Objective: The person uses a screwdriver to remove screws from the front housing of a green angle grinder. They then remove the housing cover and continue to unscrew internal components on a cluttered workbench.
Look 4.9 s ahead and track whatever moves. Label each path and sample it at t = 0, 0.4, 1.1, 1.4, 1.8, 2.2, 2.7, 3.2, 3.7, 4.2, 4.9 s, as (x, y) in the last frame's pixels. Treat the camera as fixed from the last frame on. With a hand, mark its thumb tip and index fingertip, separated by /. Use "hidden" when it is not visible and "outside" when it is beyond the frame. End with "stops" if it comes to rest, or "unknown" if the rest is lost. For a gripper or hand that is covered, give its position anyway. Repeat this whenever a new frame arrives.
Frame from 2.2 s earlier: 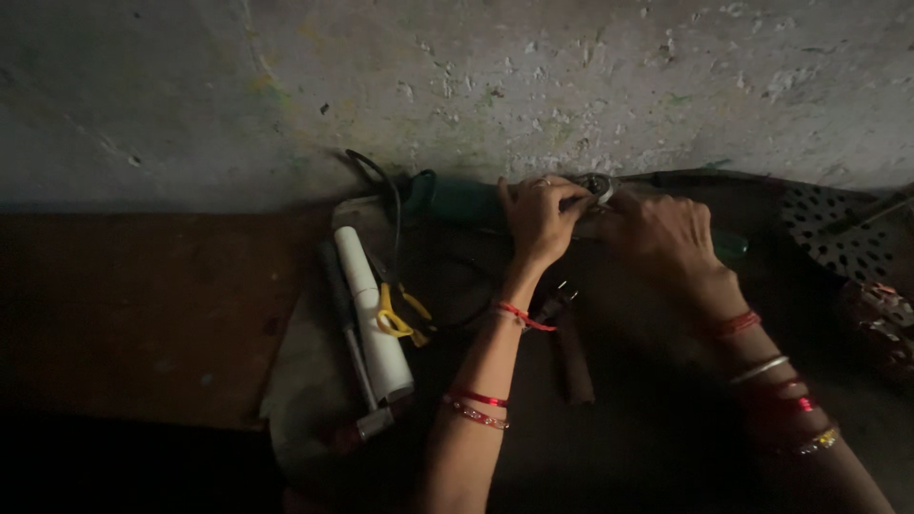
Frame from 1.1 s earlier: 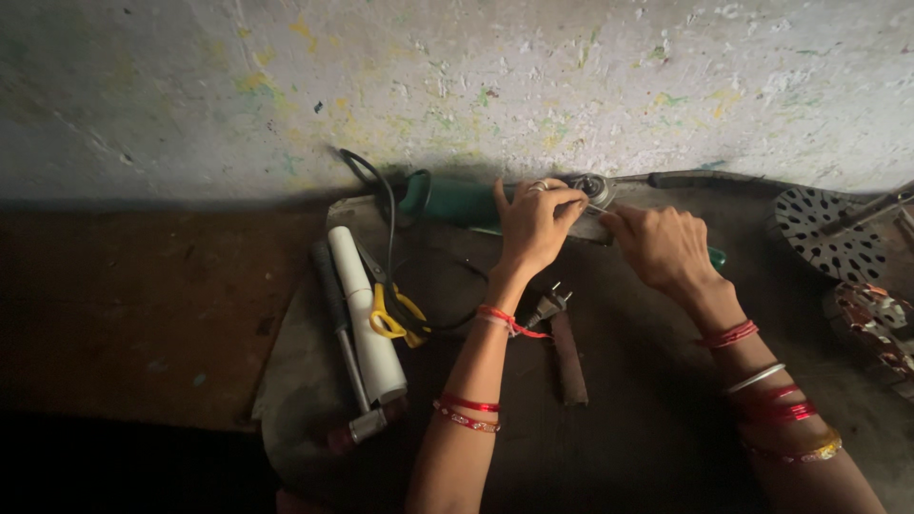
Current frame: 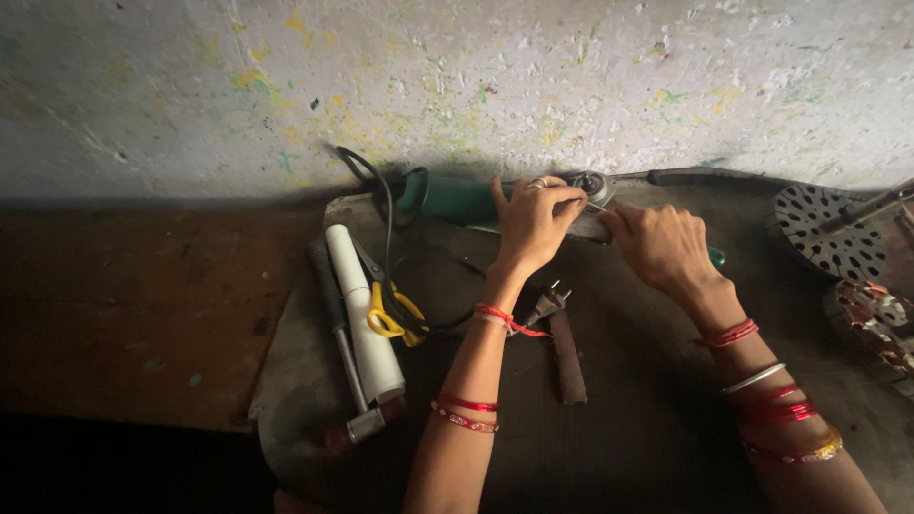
green angle grinder: (500, 206) (500, 204) (500, 202) (500, 204) (498, 203) (498, 202) (499, 199) (468, 200) (506, 203) stops
green-handled screwdriver: (657, 233) (656, 232) (659, 230) (659, 231) (657, 230) (657, 231) (660, 228) (619, 243) (664, 232) (662, 233) (667, 228)
left hand: (583, 202)/(581, 201) (582, 202)/(581, 200) (584, 201)/(582, 198) (584, 202)/(582, 199) (584, 201)/(582, 198) (584, 202)/(582, 197) (588, 200)/(585, 196) (560, 212)/(556, 207) (594, 203)/(592, 198) stops
right hand: (605, 217)/(619, 225) (604, 217)/(620, 226) (607, 216)/(619, 224) (607, 217)/(621, 224) (607, 217)/(622, 226) (607, 216)/(619, 222) (610, 214)/(625, 223) (580, 226)/(587, 232) (617, 216)/(626, 221) (616, 216)/(626, 221) (614, 218)/(636, 222)

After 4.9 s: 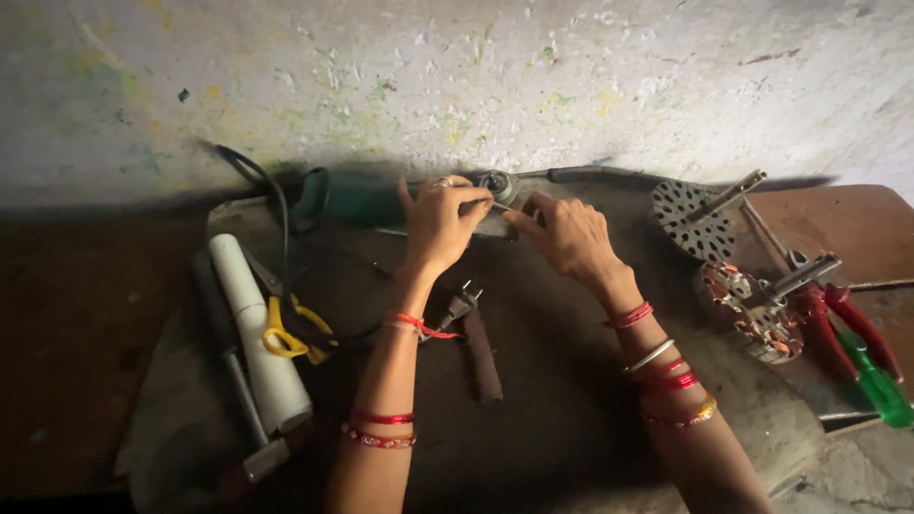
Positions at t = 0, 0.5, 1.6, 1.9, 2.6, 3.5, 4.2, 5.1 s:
left hand: (489, 203)/(487, 199) (485, 243)/(475, 174) (476, 245)/(471, 187) stops
right hand: (510, 219)/(530, 221) (549, 235)/(548, 213) (561, 220)/(548, 215) (561, 221)/(550, 214) (561, 229)/(548, 206) (557, 211)/(563, 237) (556, 211)/(563, 234) (558, 210)/(569, 210)

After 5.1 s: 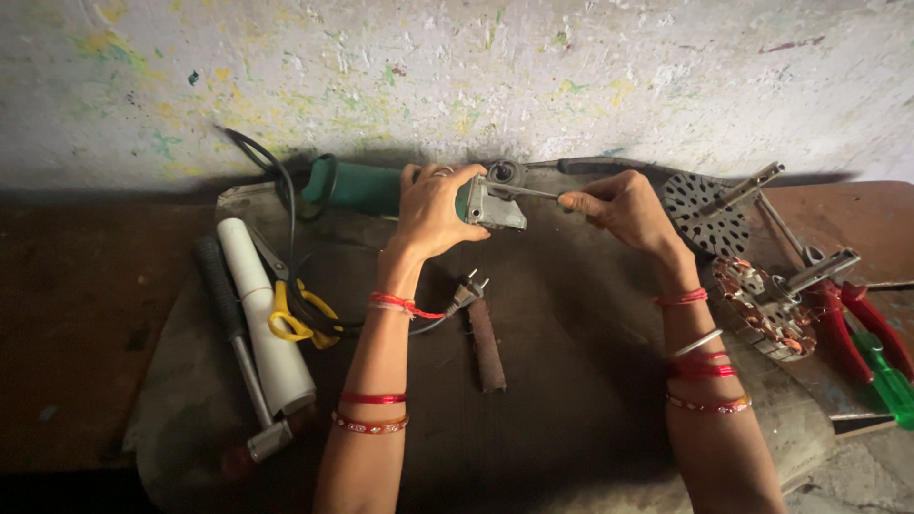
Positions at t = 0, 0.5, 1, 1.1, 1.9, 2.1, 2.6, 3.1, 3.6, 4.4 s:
right hand: (566, 201)/(577, 202) (567, 195)/(581, 172) (565, 196)/(579, 186) (576, 190)/(589, 207) (578, 199)/(577, 194) (572, 200)/(570, 220) (573, 198)/(580, 178) (572, 208)/(576, 229) (567, 210)/(573, 186) (567, 196)/(571, 176)

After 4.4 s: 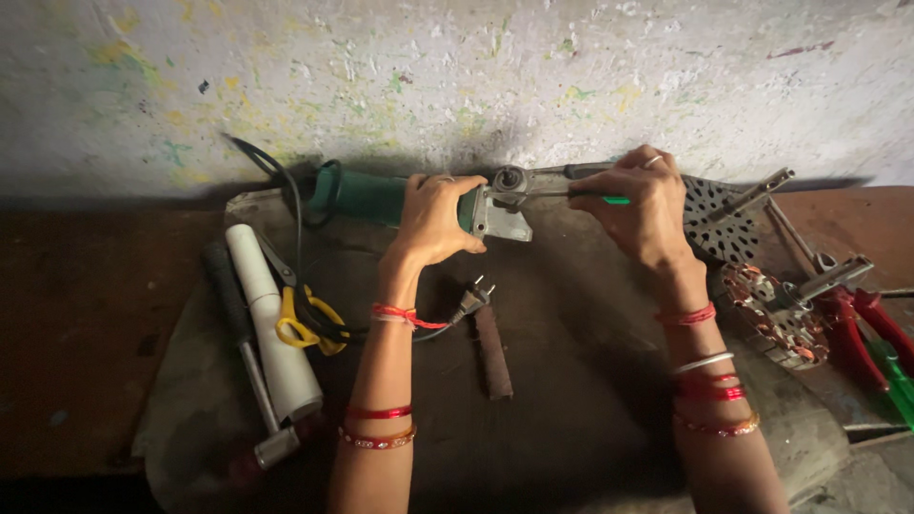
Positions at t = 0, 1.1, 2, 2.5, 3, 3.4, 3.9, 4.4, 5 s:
green-handled screwdriver: (574, 197) (574, 200) (573, 204) (576, 211) (571, 212) (572, 204) (572, 208) (569, 216) (565, 224)
left hand: (482, 249)/(482, 182) (505, 220)/(501, 182) (500, 190)/(499, 196) (478, 175)/(488, 165) (478, 175)/(489, 168) stops
right hand: (575, 201)/(578, 182) (570, 198)/(571, 196) (626, 207)/(617, 195) (613, 202)/(610, 202) (602, 210)/(601, 216) (598, 217)/(600, 199) (589, 224)/(599, 202) (582, 235)/(586, 214) (574, 234)/(570, 217)

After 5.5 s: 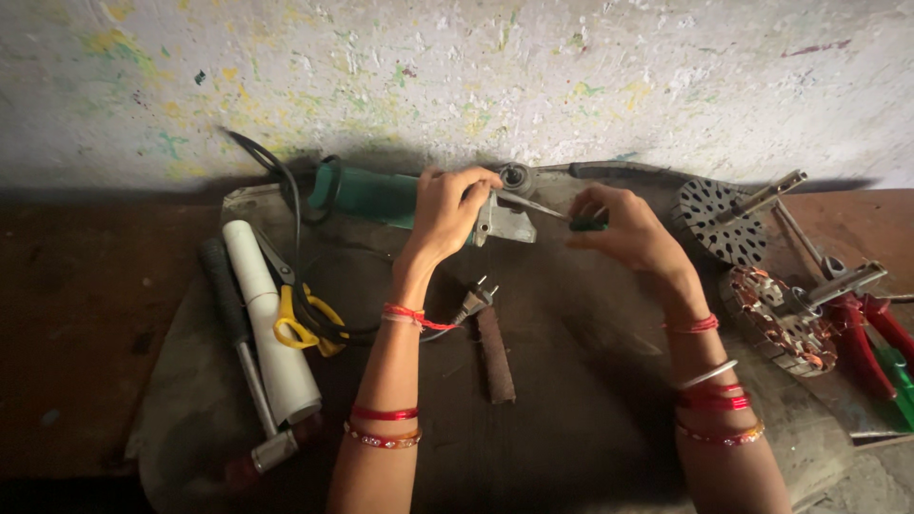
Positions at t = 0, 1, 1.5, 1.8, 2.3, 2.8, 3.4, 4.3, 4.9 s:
green-handled screwdriver: (574, 220) (588, 248) stops
small metal screw: (498, 193) (487, 194) (490, 195) (489, 197) (489, 191) (544, 195) hidden hidden hidden
left hand: (488, 183)/(497, 188) (473, 186)/(488, 170) (476, 185)/(490, 171) (476, 185)/(490, 173) (476, 184)/(488, 173) (476, 188)/(489, 176) (479, 186)/(491, 175) (471, 258)/(471, 173) (469, 244)/(474, 183)
right hand: (570, 239)/(573, 216) (507, 228)/(489, 195) (509, 208)/(499, 195) (504, 201)/(500, 193) (496, 204)/(491, 191) (550, 201)/(553, 192) (570, 209)/(571, 199) (501, 213)/(505, 218) (507, 219)/(516, 222)

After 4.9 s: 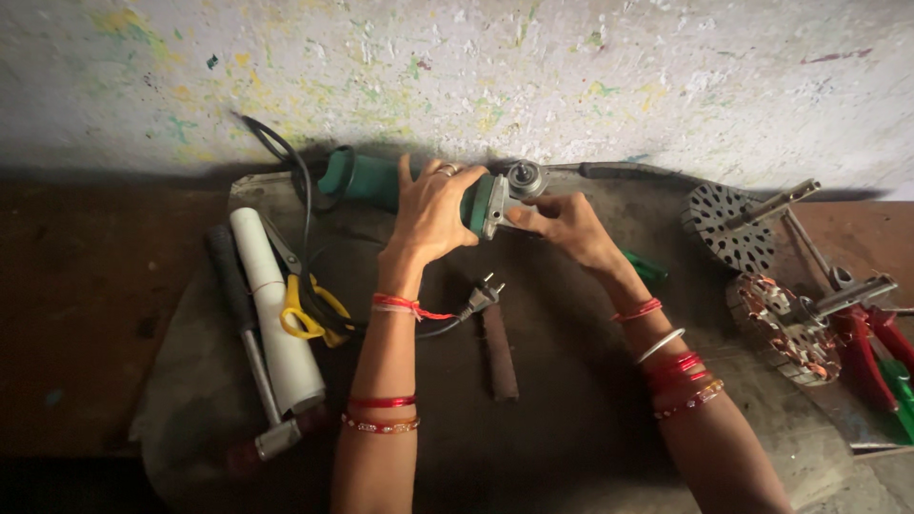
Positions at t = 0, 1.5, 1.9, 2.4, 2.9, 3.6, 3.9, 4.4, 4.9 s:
green angle grinder: (428, 193) (431, 194) (429, 194) (436, 192) (432, 215) (435, 205) stops
left hand: (475, 238)/(483, 177) (479, 240)/(487, 176) (478, 240)/(486, 174) (469, 232)/(458, 160) (470, 248)/(446, 189) (467, 240)/(475, 162) (472, 235)/(487, 172) stops
right hand: (515, 214)/(523, 218) (519, 215)/(521, 212) (521, 215)/(521, 206) (528, 211)/(532, 186) (539, 253)/(529, 186) (526, 235)/(531, 174) (519, 242)/(531, 186) (522, 244)/(531, 187) (525, 244)/(535, 179)

